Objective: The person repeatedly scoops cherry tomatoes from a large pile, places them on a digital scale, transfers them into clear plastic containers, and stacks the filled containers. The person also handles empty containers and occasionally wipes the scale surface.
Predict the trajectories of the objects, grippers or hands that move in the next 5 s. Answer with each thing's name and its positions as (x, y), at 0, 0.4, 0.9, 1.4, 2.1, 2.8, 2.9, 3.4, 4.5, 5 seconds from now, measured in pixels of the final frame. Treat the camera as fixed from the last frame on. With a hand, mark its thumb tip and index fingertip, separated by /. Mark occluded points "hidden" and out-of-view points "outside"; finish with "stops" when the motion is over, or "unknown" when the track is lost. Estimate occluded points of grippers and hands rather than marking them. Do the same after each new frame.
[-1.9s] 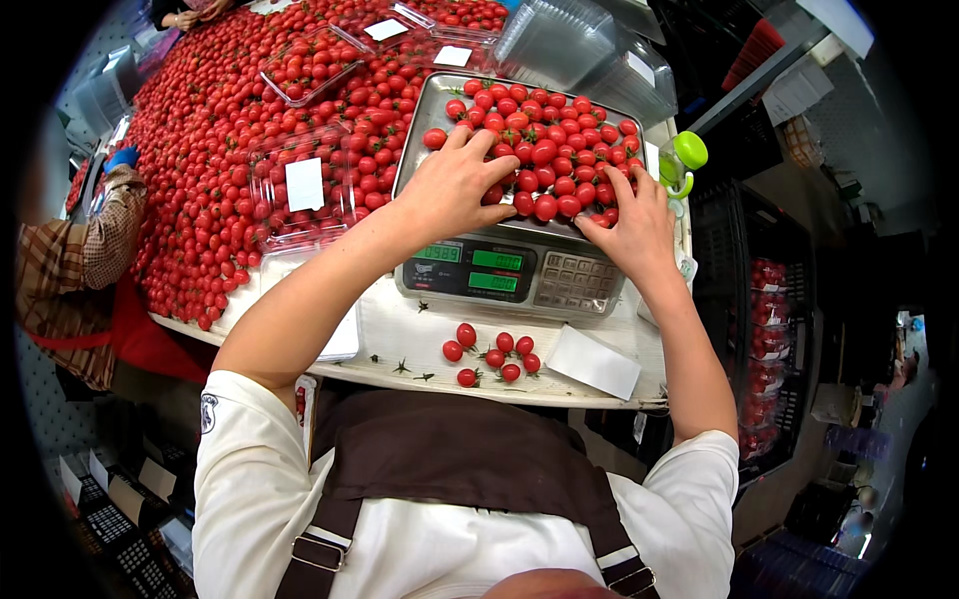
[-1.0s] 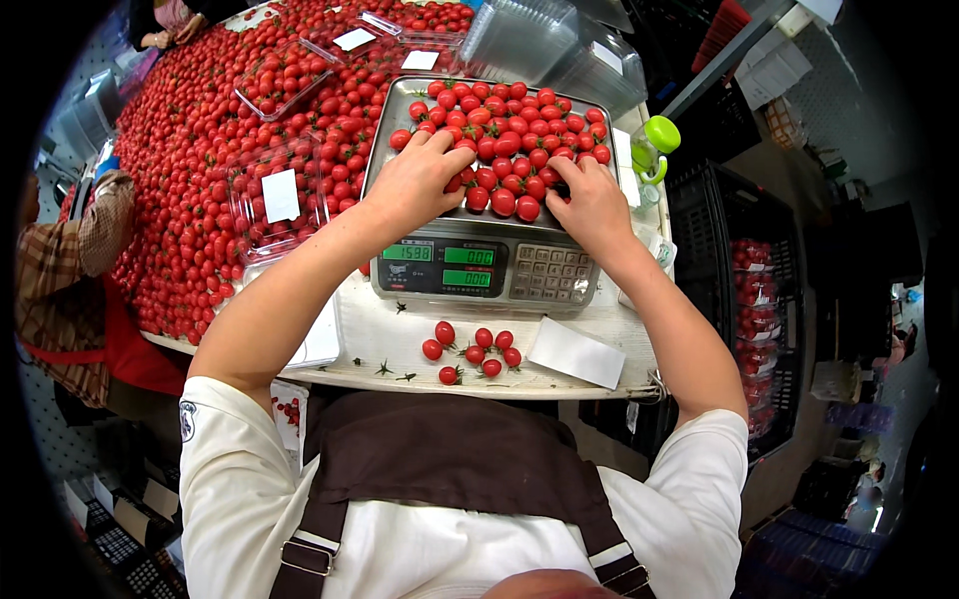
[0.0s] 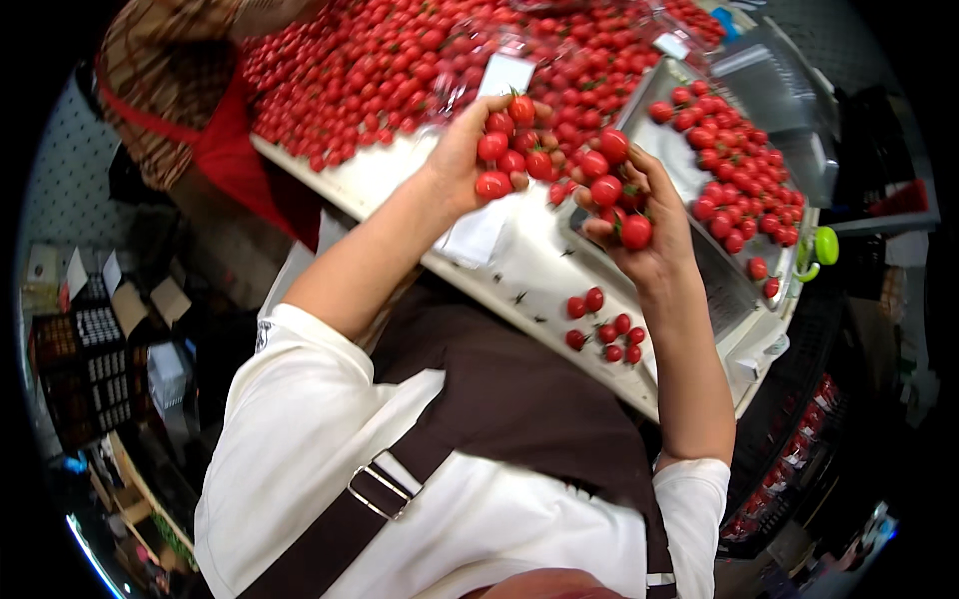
handful of cherry tomatoes: (509, 147) (437, 195) (438, 209) (438, 209) (438, 209) (438, 209) (438, 209) hidden hidden hidden
handful of cherry tomatoes: (613, 187) (490, 197) (477, 193) (477, 193) (477, 193) (477, 193) (477, 193) hidden hidden hidden
handful of cherry tomatoes: hidden hidden (716, 182) (738, 187) (738, 189) (750, 185) (703, 184) (467, 194) hidden hidden
left hand: (503, 93)/(542, 111) (448, 146)/(467, 155) (382, 146)/(403, 153) (394, 151)/(411, 154) (421, 161)/(439, 171) (639, 188)/(659, 224) (627, 177)/(658, 217) (446, 160)/(486, 173) (430, 137)/(453, 134) (626, 167)/(638, 128)
right hand: (638, 145)/(600, 150) (490, 164)/(481, 169) (686, 184)/(715, 131) (720, 187)/(746, 159) (719, 191)/(742, 161) (788, 166)/(763, 146) (750, 158)/(719, 137) (481, 169)/(466, 150) (737, 186)/(759, 158) (769, 241)/(792, 223)

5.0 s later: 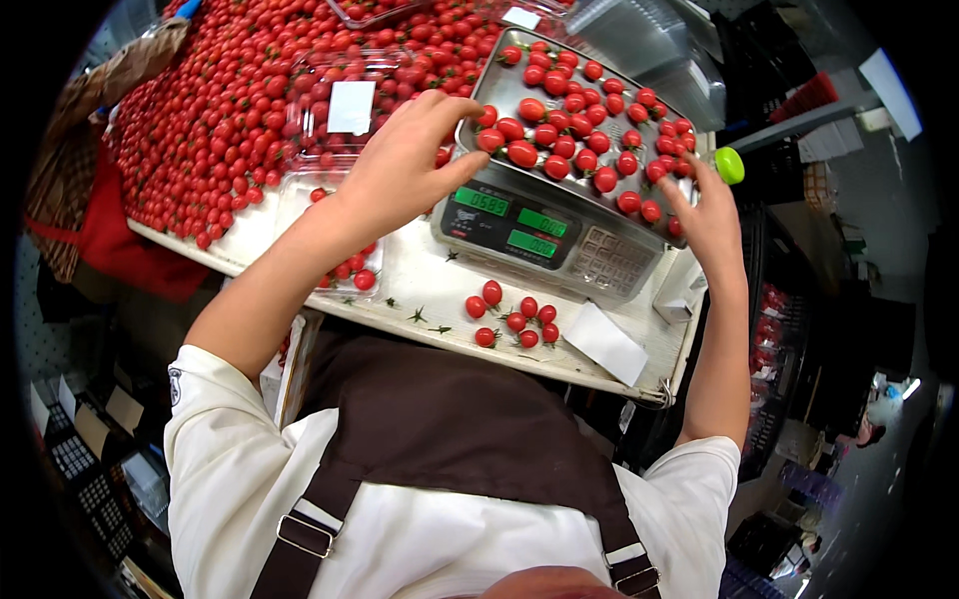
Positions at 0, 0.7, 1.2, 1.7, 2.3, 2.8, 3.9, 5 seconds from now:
double handful of cherry tomatoes: (562, 153) (579, 139) (577, 120) (509, 83) (327, 220) hidden hidden hidden
left hand: (477, 158)/(481, 115) (560, 153)/(578, 100) (578, 107)/(568, 86) (484, 71)/(483, 65) (296, 220)/(294, 201) (318, 227)/(315, 204) (343, 228)/(342, 202) (568, 69)/(556, 40)
right hand: (659, 184)/(682, 158) (577, 165)/(605, 124) (594, 110)/(591, 103) (512, 90)/(525, 69) (356, 199)/(358, 171) (605, 97)/(606, 85) (646, 124)/(634, 94) (607, 115)/(620, 89)

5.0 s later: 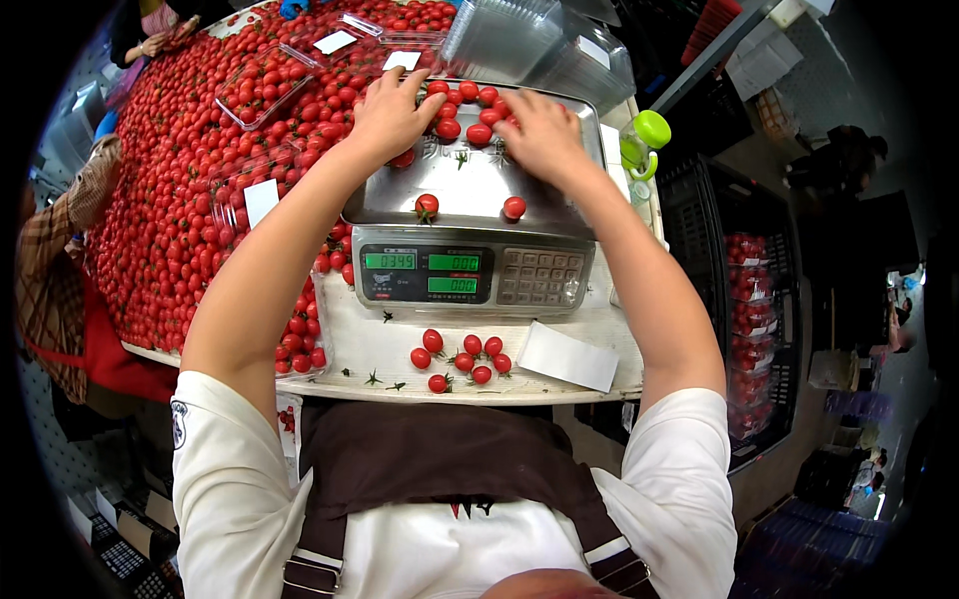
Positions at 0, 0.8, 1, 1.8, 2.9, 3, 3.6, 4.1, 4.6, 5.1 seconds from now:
handful of cherry tomatoes: hidden (435, 150) (451, 154) (450, 156) (277, 230) (264, 248) (263, 317) hidden hidden hidden
handful of cherry tomatoes: hidden (517, 166) (503, 161) (520, 149) (487, 155) (464, 168) (293, 305) hidden hidden hidden
single cherry tomato: hidden hidden hidden hidden (470, 206) (470, 206) (470, 206) (430, 207) (549, 188) (483, 155)
single cherry tomato: hidden hidden hidden hidden hidden hidden (536, 227) (536, 227) (502, 190) (475, 164)
left hand: (440, 100)/(425, 74) (434, 207)/(425, 113) (458, 195)/(463, 118) (472, 183)/(476, 146) (259, 202)/(290, 185) (250, 221)/(278, 204) (257, 313)/(246, 290) (267, 329)/(252, 304) (236, 318)/(233, 287) (276, 349)/(264, 322)
right hand: (497, 129)/(505, 96) (518, 217)/(541, 134) (495, 200)/(502, 130) (511, 168)/(517, 143) (487, 115)/(453, 136) (459, 128)/(428, 153) (274, 248)/(285, 251) (388, 227)/(388, 201) (519, 186)/(549, 134) (453, 170)/(450, 150)

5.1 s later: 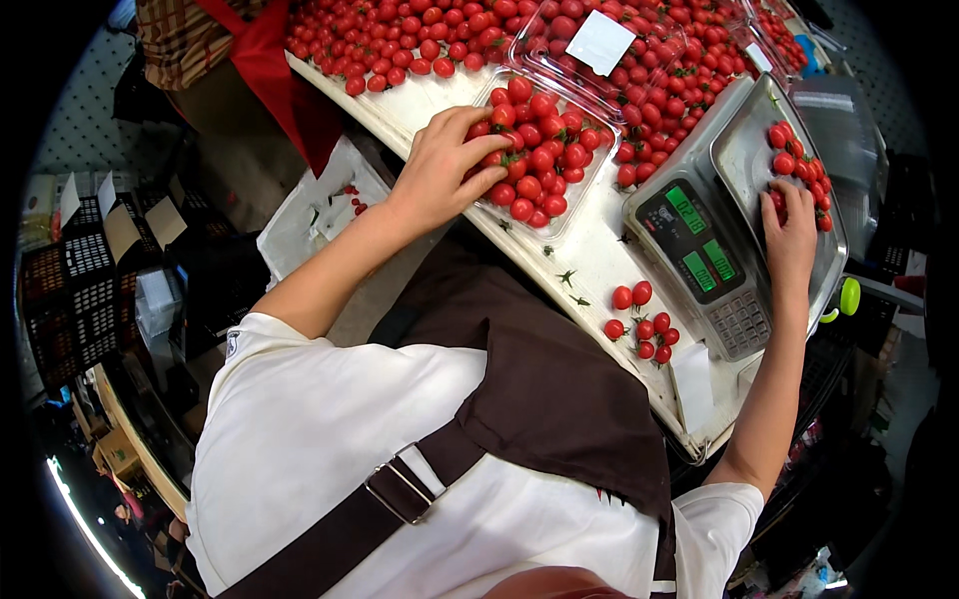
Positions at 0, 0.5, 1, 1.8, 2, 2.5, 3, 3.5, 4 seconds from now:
handful of cherry tomatoes: (811, 184) (811, 184) (811, 184) (787, 188) (801, 196) (809, 222) (535, 129) (554, 140) (554, 140)
small cluster of cherry tomatoes: (781, 138) (781, 138) (781, 138) (781, 138) (781, 138) (781, 138) (781, 138) (781, 138) (751, 119)
left hand: (494, 169)/(508, 135) (475, 179)/(488, 135) (467, 174)/(488, 141) (465, 149)/(479, 122) (487, 128)/(501, 97) (525, 139)/(533, 110) (519, 111)/(527, 86) (521, 120)/(526, 85) (510, 125)/(517, 92)
right hand: (765, 195)/(774, 179) (600, 172)/(609, 143) (814, 160)/(835, 157) (779, 181)/(793, 169) (787, 187)/(800, 177) (830, 193)/(817, 187) (507, 157)/(517, 124) (639, 144)/(660, 101) (730, 121)/(756, 92)

